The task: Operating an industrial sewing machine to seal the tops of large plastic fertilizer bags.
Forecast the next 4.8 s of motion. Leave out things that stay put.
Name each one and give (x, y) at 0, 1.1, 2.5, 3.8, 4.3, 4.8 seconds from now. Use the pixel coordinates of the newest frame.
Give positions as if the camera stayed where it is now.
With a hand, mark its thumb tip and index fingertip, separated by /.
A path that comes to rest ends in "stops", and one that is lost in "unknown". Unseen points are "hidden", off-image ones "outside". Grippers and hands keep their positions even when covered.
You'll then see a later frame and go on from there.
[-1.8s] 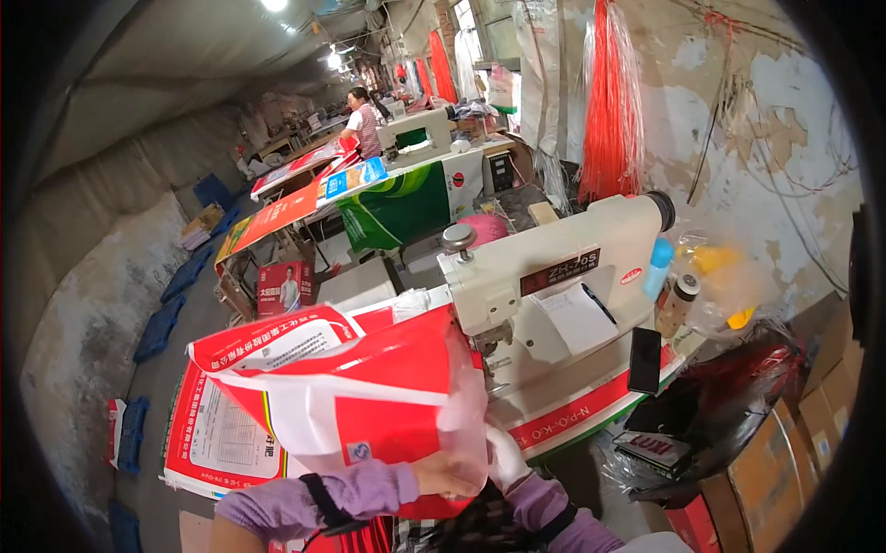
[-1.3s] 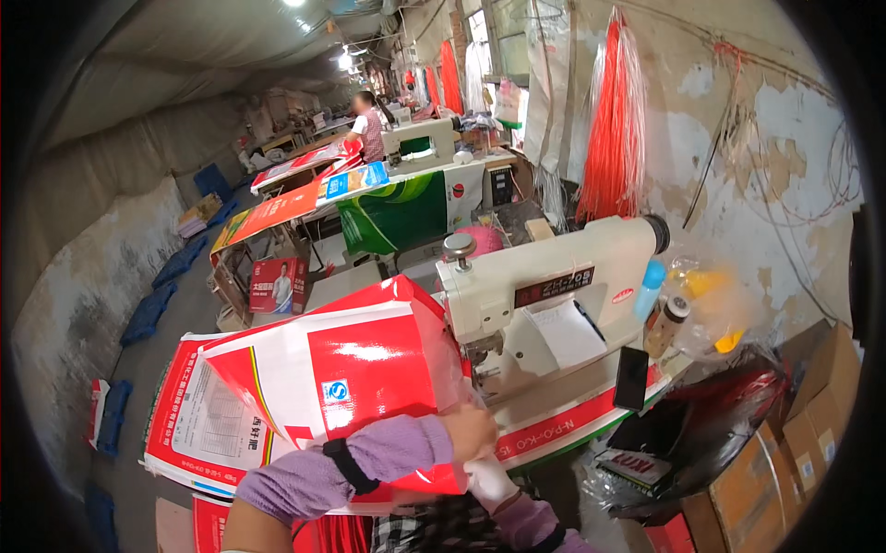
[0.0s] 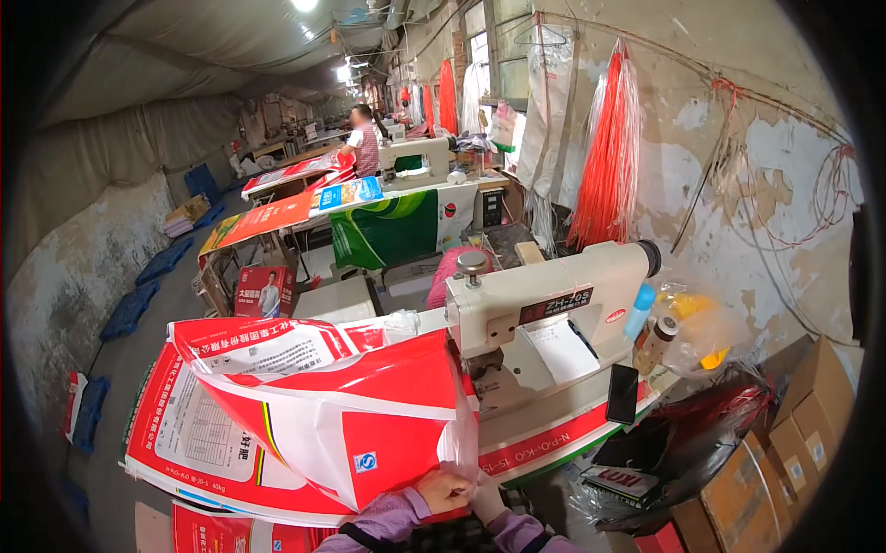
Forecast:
red and white LUXI fertilizer bag: (332, 401) (331, 404) (376, 394) (372, 417) (372, 416) (379, 419)
left hand: (466, 499)/(461, 496) (468, 504)/(464, 497) (479, 482)/(484, 478) (483, 513)/(478, 499) (441, 496)/(420, 488) (470, 543)/(458, 542)
right hand: (459, 484)/(456, 467) (459, 483)/(452, 472) (434, 510)/(429, 496) (452, 443)/(460, 423) (473, 513)/(463, 501) (473, 454)/(480, 440)

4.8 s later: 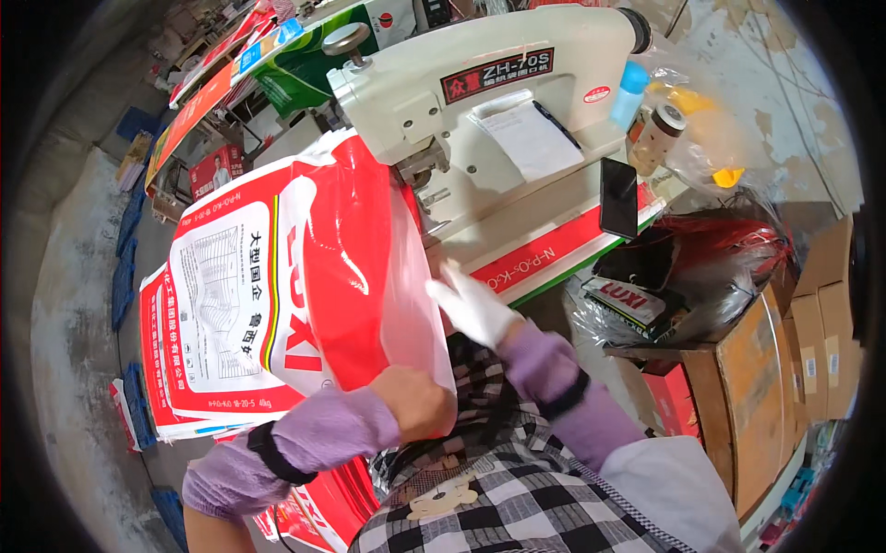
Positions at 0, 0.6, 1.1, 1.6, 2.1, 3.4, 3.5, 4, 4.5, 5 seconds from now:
red and white LUXI fertilizer bag: (298, 283) (285, 241) (268, 248) (222, 279) (222, 317) (232, 291) (223, 317) (231, 438) (294, 493) (310, 489)
left hand: (437, 418)/(426, 415) (360, 385)/(408, 368) (145, 225)/(148, 207) (83, 338)/(88, 319) (346, 246)/(345, 230) (215, 392)/(212, 383) (211, 407)/(210, 399) outside outside outside/(435, 547)
right hand: (424, 292)/(434, 270) (418, 260)/(418, 219) (401, 266)/(404, 256) (390, 369)/(371, 352) (422, 389)/(433, 392) (333, 354)/(338, 343) (336, 389)/(333, 372) (288, 379)/(253, 364) (339, 405)/(333, 388) (334, 416)/(339, 393)

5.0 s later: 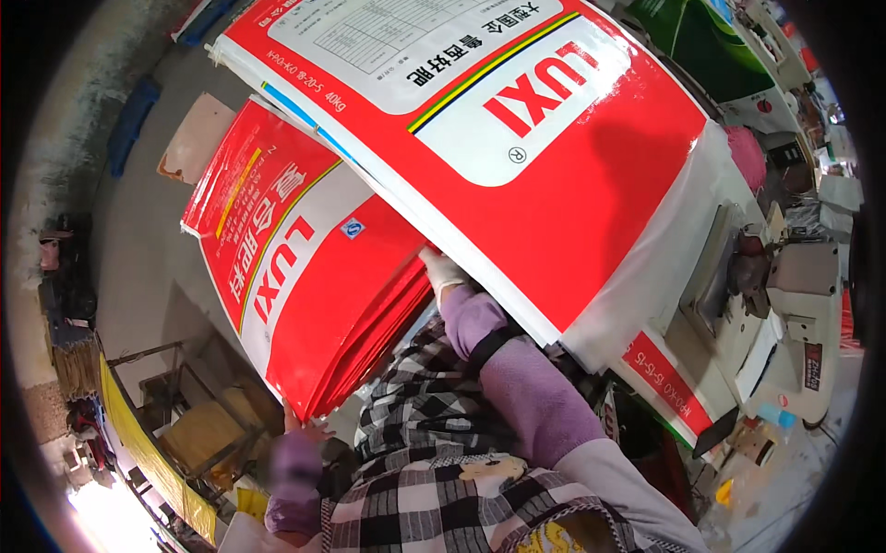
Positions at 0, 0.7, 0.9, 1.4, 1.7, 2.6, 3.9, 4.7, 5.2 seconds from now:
red and white LUXI fertilizer bag: (298, 263) (301, 261) (297, 265) (301, 359) stops
red and white LUXI fertilizer bag: (498, 97) (498, 97) (498, 97) (498, 97) (532, 82) (526, 71) (505, 58) (464, 130) (435, 133)
left hand: (282, 399)/(304, 401) (292, 402)/(299, 404) (292, 384)/(273, 368) (519, 324)/(535, 304) (595, 271)/(586, 271) (591, 249)/(586, 246) (566, 268)/(562, 258) (287, 367)/(296, 348) (263, 346)/(279, 339)
right hand: (419, 248)/(445, 235) (432, 250)/(447, 237) (432, 244)/(445, 229) (486, 412)/(475, 396) (628, 365)/(627, 348) (623, 276)/(611, 278) (578, 286)/(563, 288) (705, 278)/(715, 281) (662, 248)/(665, 234)

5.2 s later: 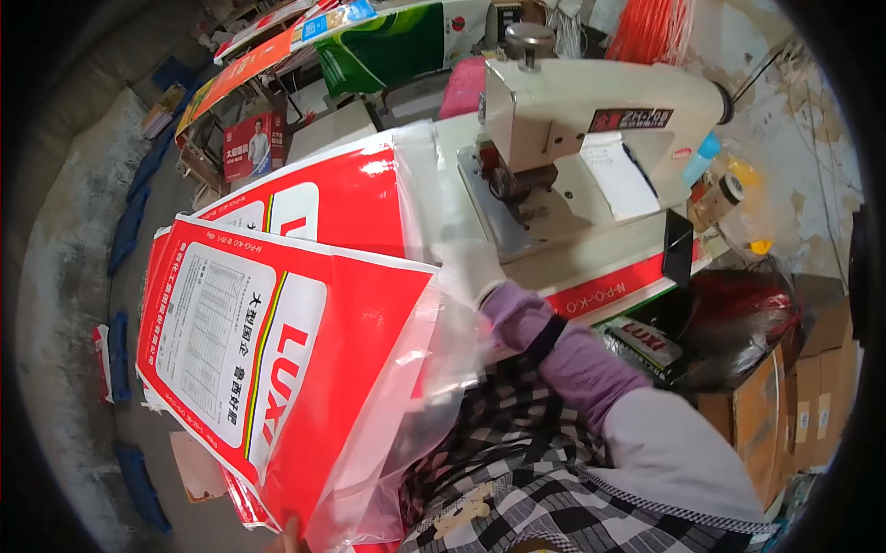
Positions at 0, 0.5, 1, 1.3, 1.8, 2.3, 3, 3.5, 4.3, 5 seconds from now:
red and white LUXI fertilizer bag: (277, 359) (258, 326) (318, 298) (312, 294) (317, 295) (391, 300) (379, 263) (327, 259) (357, 265) (349, 225)
left hand: (290, 525)/(292, 516) (188, 224)/(188, 220) (331, 223)/(332, 215) (330, 219)/(331, 211) (333, 218)/(335, 211) (438, 186)/(454, 186) (452, 219)/(447, 208) (416, 390)/(409, 399) (490, 435)/(481, 428) (528, 383)/(495, 351)
right hand: (433, 263)/(427, 252) (404, 392)/(391, 357) (506, 350)/(496, 334) (506, 349)/(497, 334) (507, 349)/(497, 334) (586, 399)/(583, 377) (543, 370)/(533, 350) (487, 276)/(475, 263) (516, 358)/(511, 335) (483, 249)/(492, 215)

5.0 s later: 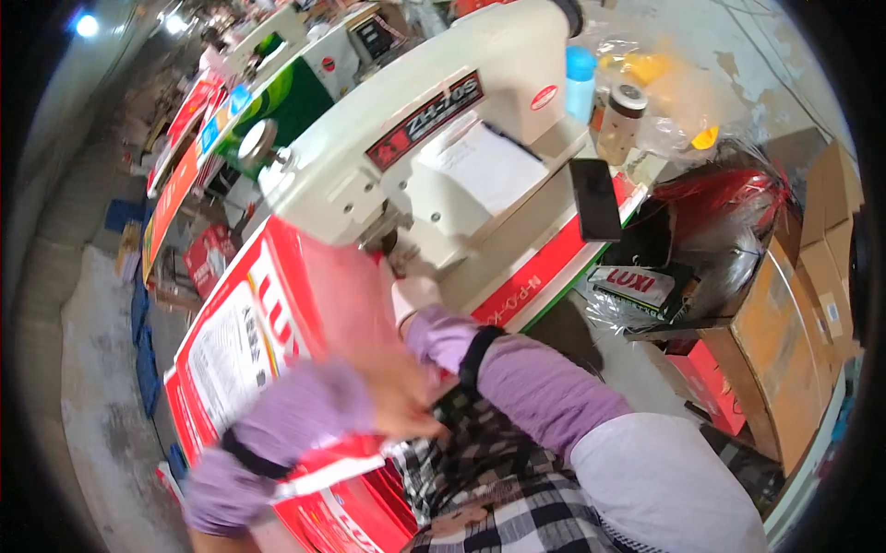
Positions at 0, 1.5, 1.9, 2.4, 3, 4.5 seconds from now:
red and white LUXI fertilizer bag: (277, 332) (262, 347) (288, 372) (245, 377) (294, 537) (304, 544)
red and white LUXI fertilizer bag: (251, 300) (251, 300) (251, 300) (251, 300) (251, 300) (262, 398)
left hand: (423, 436)/(398, 409) (145, 438)/(113, 385) (194, 514)/(173, 491) (206, 515)/(189, 510) outside (332, 392)/(334, 395)
right hand: (390, 301)/(388, 265) (410, 376)/(432, 370) (434, 398)/(441, 381) (354, 422)/(358, 425) (317, 462)/(307, 460) (361, 377)/(374, 376)

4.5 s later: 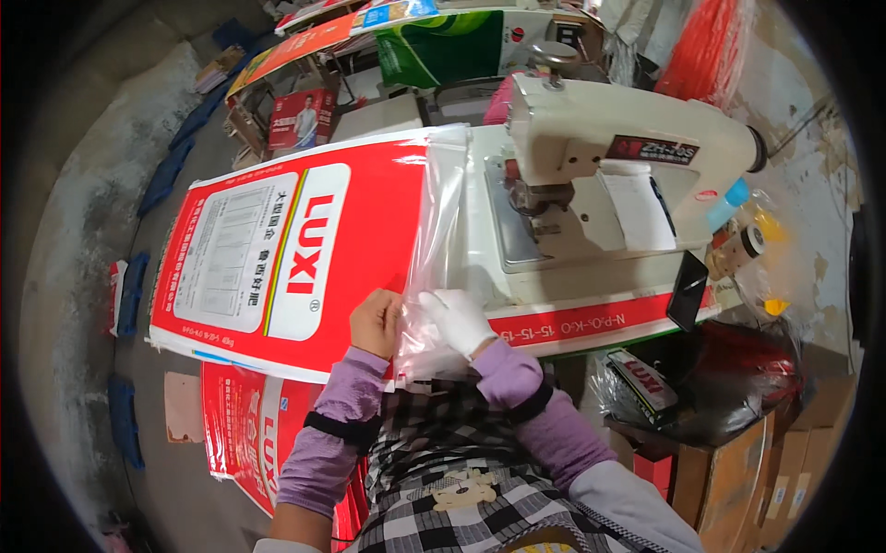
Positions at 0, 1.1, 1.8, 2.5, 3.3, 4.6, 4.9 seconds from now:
red and white LUXI fertilizer bag: (298, 260) (280, 265) (272, 295) (284, 284) (490, 260) (445, 261) (459, 251)
left hand: (393, 298)/(390, 303) (347, 398)/(340, 404) (274, 471)/(272, 468) (237, 181)/(238, 163) (477, 190)/(480, 186) (483, 414)/(475, 405) (482, 407)/(492, 397)
right hand: (428, 302)/(435, 310) (371, 380)/(376, 373) (448, 266)/(449, 255) (424, 359)/(421, 357) (548, 403)/(545, 384) (505, 376)/(487, 359) (486, 359)/(519, 320)

